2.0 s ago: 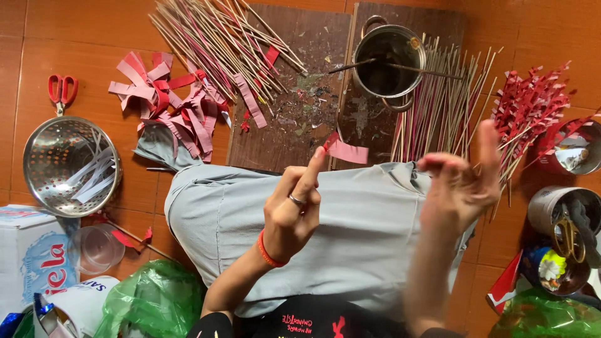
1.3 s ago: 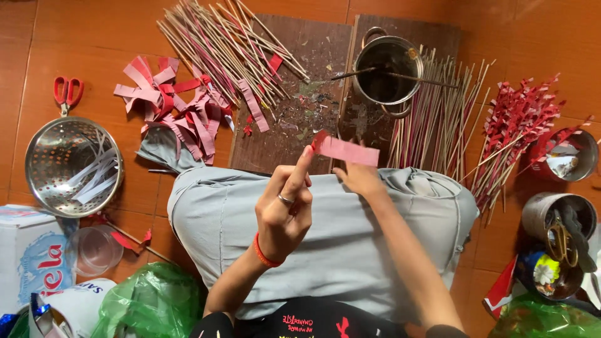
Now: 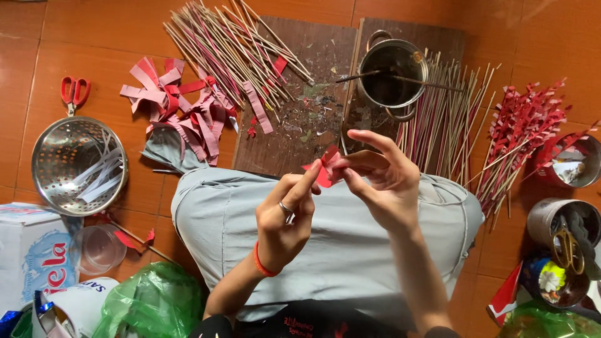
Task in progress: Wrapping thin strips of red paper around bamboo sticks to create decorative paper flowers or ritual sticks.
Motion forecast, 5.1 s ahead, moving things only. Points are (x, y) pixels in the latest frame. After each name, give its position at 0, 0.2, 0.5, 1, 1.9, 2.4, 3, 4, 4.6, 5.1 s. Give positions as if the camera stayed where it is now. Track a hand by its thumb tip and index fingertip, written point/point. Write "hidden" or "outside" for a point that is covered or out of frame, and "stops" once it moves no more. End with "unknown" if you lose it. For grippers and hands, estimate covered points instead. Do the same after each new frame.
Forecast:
bamboo stick with red paper tip: hidden hidden hidden (341, 179) (327, 146) (324, 145) (318, 147) (317, 161) (313, 157) (302, 153)
fringed red and pink paper strip: (328, 167) (334, 165) (333, 166) (334, 160) (340, 131) (339, 132) (336, 134) (341, 129) (336, 126) (320, 118)
left hand: (306, 193)/(319, 164) (307, 195)/(319, 165) (309, 198)/(322, 168) (312, 196)/(320, 165) (323, 156)/(331, 133) (322, 157)/(327, 135) (317, 154)/(319, 142) (320, 151)/(326, 133) (316, 146)/(328, 140) (301, 145)/(314, 131)
right hand: (345, 174)/(355, 130) (344, 174)/(355, 123) (332, 176)/(353, 120) (335, 163)/(364, 113) (342, 138)/(357, 108) (337, 142)/(355, 108) (336, 141)/(349, 113) (337, 148)/(353, 116) (334, 153)/(353, 115) (333, 153)/(355, 113)

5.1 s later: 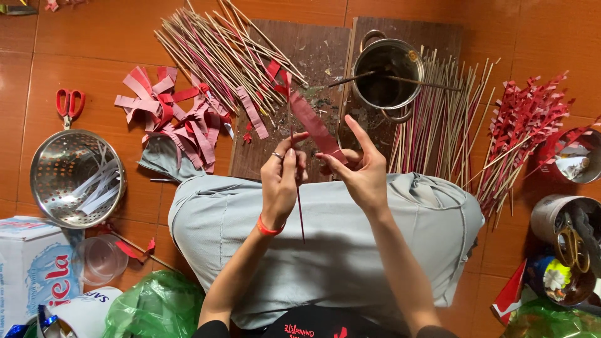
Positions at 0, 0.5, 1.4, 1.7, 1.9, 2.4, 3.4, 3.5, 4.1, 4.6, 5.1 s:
bamboo stick with red paper tip: (295, 158) (291, 149) (298, 142) (301, 141) (305, 150) (294, 152) (305, 147) (305, 145) (303, 152) (303, 148) (309, 151)
fringed red and pink paper strip: (312, 122) (310, 128) (311, 126) (313, 127) (316, 129) (307, 130) (319, 120) (318, 118) (315, 116) (317, 117) (319, 113)
left hand: (293, 151)/(306, 136) (289, 151)/(299, 135) (295, 151)/(299, 138) (294, 151)/(301, 138) (300, 156)/(304, 145) (290, 159)/(297, 154) (297, 162)/(303, 147) (299, 162)/(303, 148) (298, 159)/(306, 152) (297, 162)/(303, 147) (306, 168)/(303, 150)
right hand: (326, 157)/(348, 116) (320, 164)/(341, 120) (315, 168)/(331, 125) (313, 167)/(326, 128) (315, 166)/(327, 128) (308, 171)/(321, 131) (317, 157)/(314, 144) stops

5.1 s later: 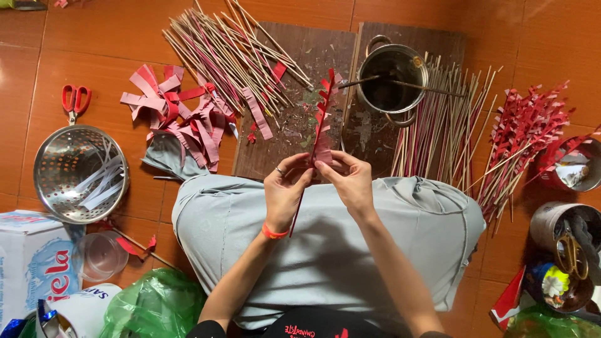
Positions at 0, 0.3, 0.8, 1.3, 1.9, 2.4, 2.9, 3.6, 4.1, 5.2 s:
bamboo stick with red paper tip: (313, 155) (314, 154) (316, 155) (339, 143) (344, 138) (349, 136) (348, 135) (355, 137) (356, 136) (309, 142)
fringed red and pink paper strip: (324, 117) (326, 120) (329, 120) (361, 104) (366, 98) (368, 99) (371, 100) (377, 103) (381, 102) (320, 112)
left hand: (310, 172)/(307, 154) (310, 172)/(308, 157) (312, 173)/(309, 157) (309, 170)/(323, 164) (321, 178)/(333, 177) (322, 181)/(335, 180) (323, 179)/(328, 172) (321, 184)/(324, 164) (328, 182)/(327, 163) (301, 156)/(305, 153)
right hand: (321, 163)/(319, 152) (320, 165)/(319, 156) (319, 165)/(320, 155) (339, 153)/(342, 141) (355, 142)/(348, 139) (354, 146)/(344, 143) (350, 148)/(345, 143) (348, 150)/(348, 143) (348, 153)/(349, 148) (380, 82)/(384, 109)

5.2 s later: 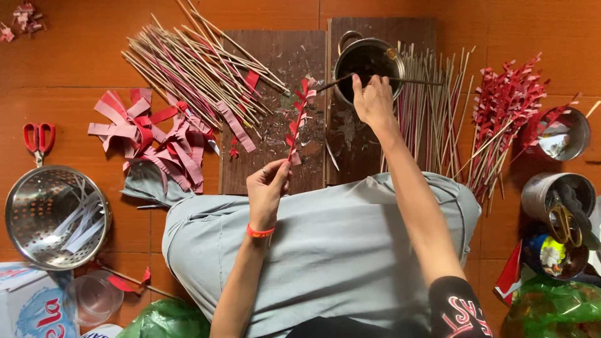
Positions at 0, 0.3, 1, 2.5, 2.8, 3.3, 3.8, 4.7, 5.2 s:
bamboo stick with red paper tip: (292, 150) (290, 156) (285, 152) (238, 145) (235, 143) (236, 146) (234, 149) (560, 97) hidden
fringed red and pink paper strip: (300, 117) (300, 116) (292, 110) (210, 107) (201, 107) (195, 118) (186, 127) (587, 46) hidden
left hand: (285, 165)/(289, 161) (285, 164)/(290, 161) (282, 156)/(289, 154) (236, 149)/(239, 142) (233, 148)/(238, 140) (235, 150)/(238, 143) (234, 154)/(240, 150) (317, 189)/(320, 164) (312, 180)/(314, 166)
right hand: (356, 77)/(364, 103) (347, 76)/(363, 99) (322, 160)/(302, 143) (278, 196)/(280, 157) (282, 195)/(277, 158) (285, 189)/(284, 153) (294, 178)/(275, 166) (520, 150)/(528, 130) (422, 161)/(439, 130)

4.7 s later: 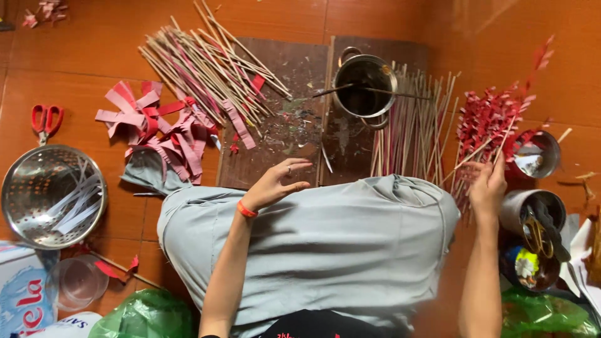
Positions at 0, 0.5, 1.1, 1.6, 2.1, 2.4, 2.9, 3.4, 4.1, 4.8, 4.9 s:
thin bamboo stick: hidden hidden hidden hidden hidden hidden (473, 117) (457, 133) (300, 190) (317, 188) (311, 179)
left hand: (308, 186)/(311, 164) (303, 182)/(305, 171) (305, 183)/(306, 172) (305, 187)/(305, 175) (302, 187)/(302, 176) (301, 186)/(299, 176) (299, 184)/(297, 177) (300, 183)/(299, 175) (287, 158)/(306, 163) (300, 164)/(327, 167) (302, 165)/(327, 169)
right hand: (486, 162)/(492, 145) (403, 175)/(417, 148) (432, 166)/(446, 143) (453, 153)/(462, 135) (410, 166)/(422, 144) (410, 168)/(426, 144) (451, 162)/(472, 141) (521, 175)/(555, 160) (325, 220)/(311, 198) (311, 188)/(315, 184) (319, 177)/(318, 173)

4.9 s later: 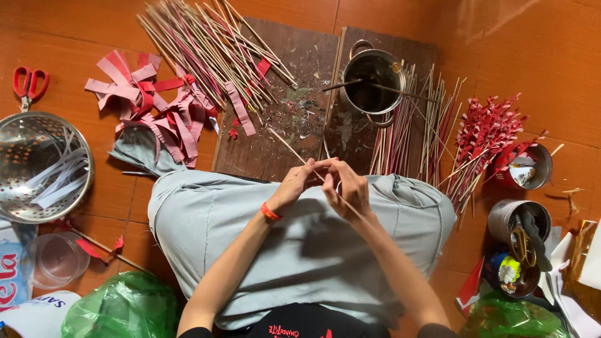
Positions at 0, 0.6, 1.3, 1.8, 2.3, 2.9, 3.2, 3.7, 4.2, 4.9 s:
thin bamboo stick: (317, 175) (394, 131) (377, 163) (304, 179) (325, 195) (338, 185) (338, 186) (336, 187) (337, 188) (354, 172)
fringed pink paper strip: (240, 108) (240, 108) (240, 108) (240, 108) (240, 108) (240, 108) (240, 108) (236, 117) (235, 117) (293, 119)
left hand: (309, 159)/(333, 165) (321, 184)/(321, 186) (318, 173)/(321, 178) (299, 154)/(309, 163) (321, 182)/(314, 188) (228, 99)/(215, 101) (238, 102)/(209, 89) (229, 103)/(211, 91) (233, 107)/(217, 93) (294, 139)/(281, 100)
right hand: (328, 174)/(327, 169) (390, 119)/(394, 110) (375, 156)/(377, 144) (304, 190)/(308, 172) (324, 162)/(326, 146) (332, 157)/(324, 148) (331, 158)/(324, 148) (330, 157)/(325, 146) (331, 156)/(329, 143) (336, 153)/(342, 132)

